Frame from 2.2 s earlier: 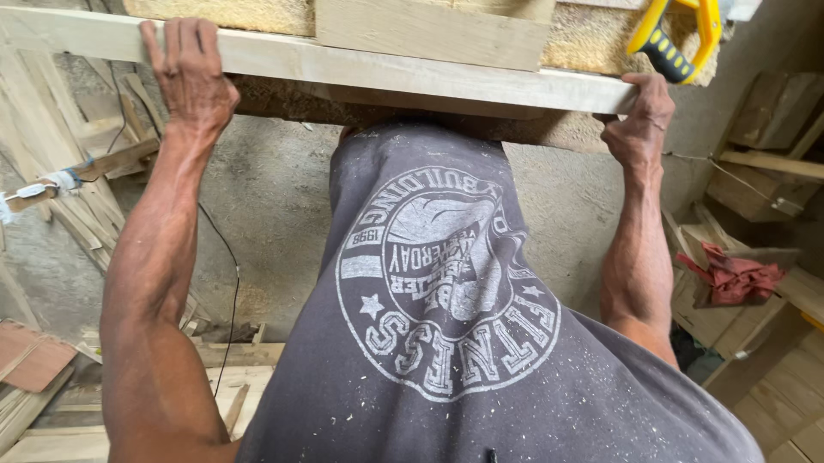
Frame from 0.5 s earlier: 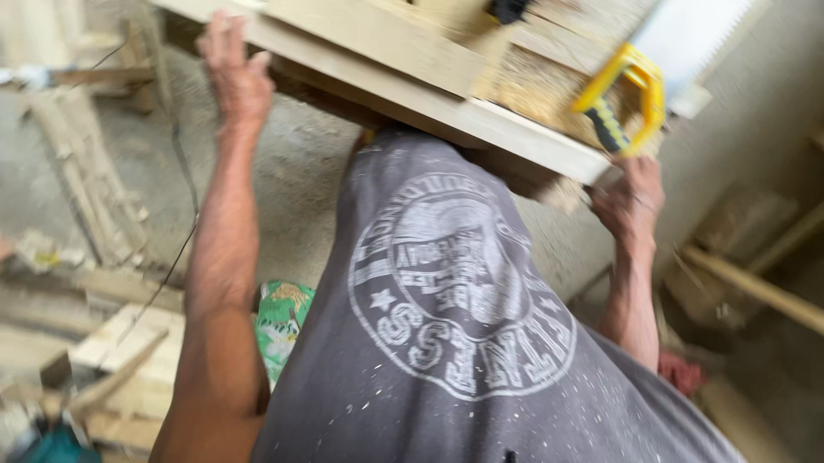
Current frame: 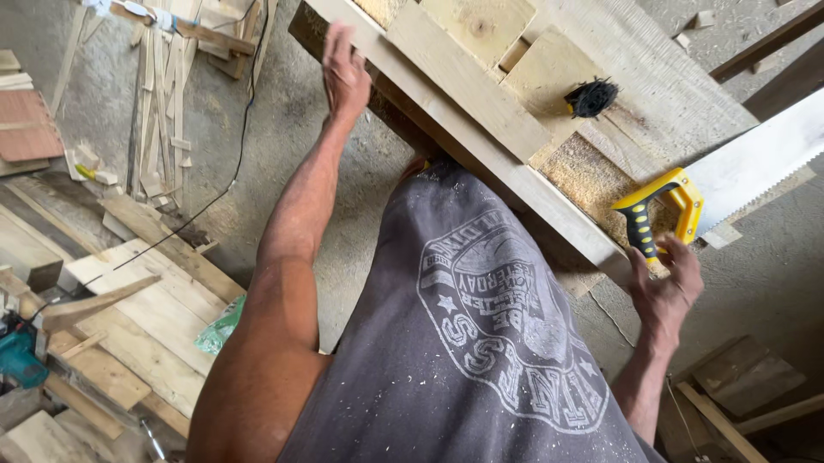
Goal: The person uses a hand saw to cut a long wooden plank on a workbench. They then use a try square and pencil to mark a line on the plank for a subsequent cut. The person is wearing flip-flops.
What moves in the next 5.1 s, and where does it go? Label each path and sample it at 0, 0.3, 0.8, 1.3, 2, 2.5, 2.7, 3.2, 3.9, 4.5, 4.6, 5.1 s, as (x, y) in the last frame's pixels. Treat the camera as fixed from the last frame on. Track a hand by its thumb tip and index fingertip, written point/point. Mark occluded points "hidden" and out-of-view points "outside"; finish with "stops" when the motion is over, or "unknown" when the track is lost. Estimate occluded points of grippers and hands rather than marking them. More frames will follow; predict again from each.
long pale wooden plank: (470, 141) (469, 141) (490, 150) (496, 144) (515, 138) (485, 140) stops
hand saw with yellow handle: (753, 165) (806, 141) outside outside (252, 103) (295, 152) (379, 145) (392, 111) (432, 84) (367, 92) (362, 94) (339, 78)
yellow oiler with black cloth tip: (588, 100) (588, 100) (588, 100) (588, 100) (588, 100) (588, 100) (588, 100) (588, 100) (594, 98) (439, 114) (367, 135) (295, 107)
left hand: (355, 55)/(352, 29) outside outside outside outside (359, 193)/(374, 187) (338, 258)/(367, 248) (327, 221)/(347, 212) (306, 177)/(316, 177) (290, 165)/(296, 162) (285, 164)/(289, 159) (275, 155)/(274, 149)
right hand: (627, 253)/(662, 239) (620, 228)/(671, 196) (706, 202)/(751, 207) (692, 146)/(711, 150) (306, 264)/(319, 274) (332, 310)/(331, 282) (398, 283)/(386, 244) (365, 226)/(356, 211) (584, 117)/(626, 92) (429, 137)/(441, 102) (360, 152)/(365, 120) (301, 128)/(295, 108)

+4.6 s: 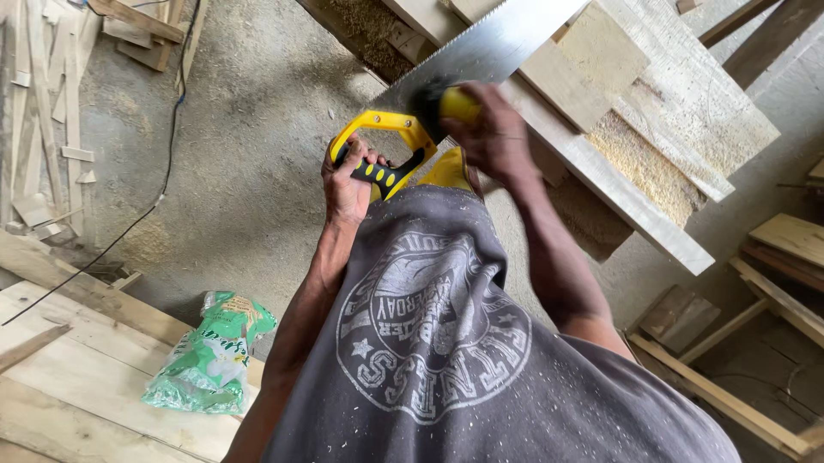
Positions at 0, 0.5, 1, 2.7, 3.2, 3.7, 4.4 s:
hand saw with yellow handle: (487, 49) (474, 30) (497, 27) (463, 54) (462, 62) (467, 60) (462, 51)
yellow oiler with black cloth tip: (447, 105) (371, 73) (408, 106) outside (463, 56) (477, 37) (471, 39)
left hand: (356, 142)/(355, 137) (345, 130)/(340, 124) (335, 120)/(334, 120) (311, 126)/(311, 135) (309, 121)/(309, 128) (308, 125)/(306, 134) (317, 138)/(312, 141)
right hand: (443, 124)/(453, 86) (379, 97)/(382, 71) (428, 98)/(433, 70) (513, 9)/outside (482, 40)/(487, 11) (503, 14)/(506, 3) (483, 26)/(477, 26)

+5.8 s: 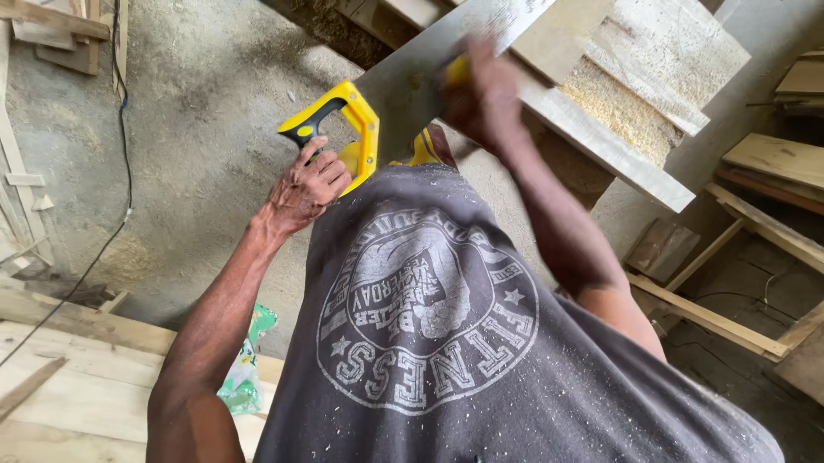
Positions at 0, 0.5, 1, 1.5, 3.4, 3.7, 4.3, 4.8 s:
hand saw with yellow handle: (444, 58) (439, 49) (442, 56) (440, 59) (441, 49) (426, 62) (426, 49) (426, 56)
yellow oiler with black cloth tip: (453, 73) outside outside outside (376, 109) outside outside outside
left hand: (337, 184)/(341, 180) (326, 173)/(333, 169) (317, 180)/(325, 177) (311, 179)/(317, 177) (285, 189)/(296, 186) (281, 191)/(295, 187) (277, 193)/(293, 185) (271, 192)/(288, 186)
right hand: (444, 78)/(445, 60) (497, 14)/outside outside outside (398, 81)/(402, 75) outside outside outside

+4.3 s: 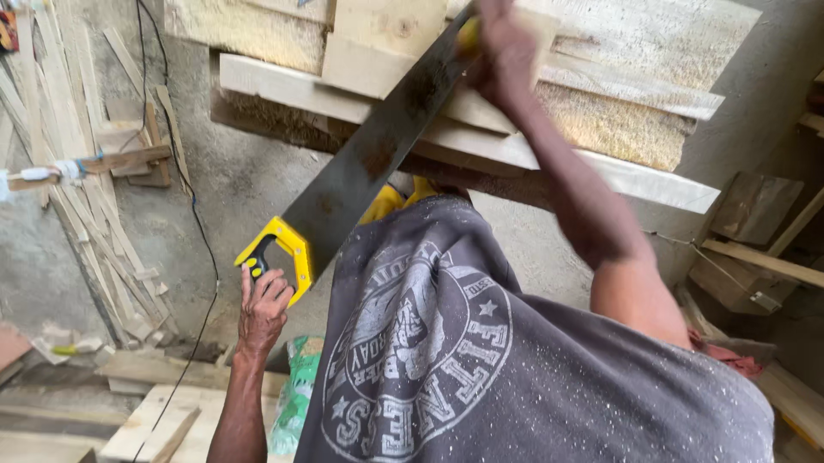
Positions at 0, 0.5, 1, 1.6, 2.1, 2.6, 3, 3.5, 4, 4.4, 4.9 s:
long pale wooden plank: (466, 139) (466, 139) (466, 139) (466, 139) (466, 139) (466, 139) (484, 138) (487, 140) (482, 148) (501, 139) (509, 132)
hand saw with yellow handle: (380, 144) (383, 148) (395, 145) (366, 141) (352, 136) (361, 172) (320, 220) (299, 173) (279, 183) (289, 224) (319, 269)
yellow oiler with black cloth tip: (467, 36) outside (610, 29) (596, 49) (586, 63) stops
left hand: (278, 306)/(289, 297) (272, 308)/(283, 301) (296, 316)/(301, 299) (296, 301)/(284, 293) (303, 277)/(300, 266) (330, 264)/(333, 254) (215, 97)/(221, 83) (250, 59)/(265, 61) (252, 80)/(268, 83) (259, 75)/(257, 63) (249, 76)/(248, 74)
right hand: (454, 48)/(465, 15) outside (623, 26)/(612, 24) (573, 61)/(637, 12) (386, 233)/(386, 243) (399, 281)/(395, 277) (415, 353)/(421, 328) (361, 315)/(384, 294) (338, 316)/(360, 298) (346, 335)/(360, 300) (388, 397)/(397, 368)

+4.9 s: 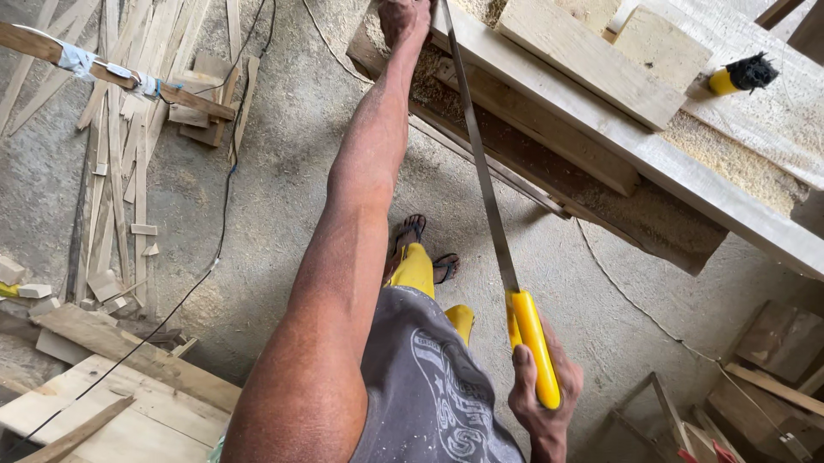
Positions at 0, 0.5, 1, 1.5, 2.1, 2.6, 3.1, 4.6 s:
hand saw with yellow handle: (480, 161) (480, 153) (479, 129) (472, 88) (460, 79) (464, 80) (476, 151) (459, 57)
left hand: outside (420, 4)/outside (416, 1)/outside outside (403, 12)/(423, 7) (406, 19)/(419, 26) (413, 8)/(414, 2) (401, 17)/(404, 11)
right hand: (522, 338)/(536, 307) (524, 327)/(537, 296) (518, 297)/(529, 268) (499, 223)/(505, 203) (481, 204)/(485, 198) (478, 193)/(480, 186) (501, 282)/(504, 267) (476, 148)/(473, 156)

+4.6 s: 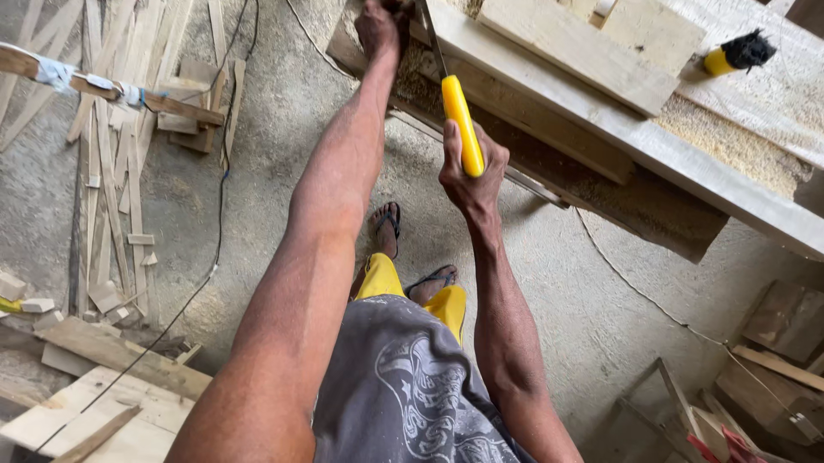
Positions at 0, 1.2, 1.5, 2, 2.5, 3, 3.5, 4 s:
long pale wooden plank: (624, 131) (625, 129) (639, 141) (633, 140) (628, 137) (627, 135) (631, 138) (635, 130)
hand saw with yellow handle: (440, 58) (442, 69) (461, 135) (438, 58) (442, 89) (460, 165) (463, 186) (452, 107)
left hand: (383, 15)/(386, 9) outside/(390, 10) (394, 7)/(407, 22) (397, 13)/(401, 13) (398, 10)/(397, 1) (404, 24)/(399, 8) (406, 20)/(403, 17) outside
right hand: (462, 151)/(460, 159) (459, 174)/(454, 166) (480, 263)/(476, 262) (458, 142)/(457, 159) (468, 197)/(464, 194) (486, 302)/(481, 305) (493, 342)/(491, 341) (470, 226)/(470, 222)

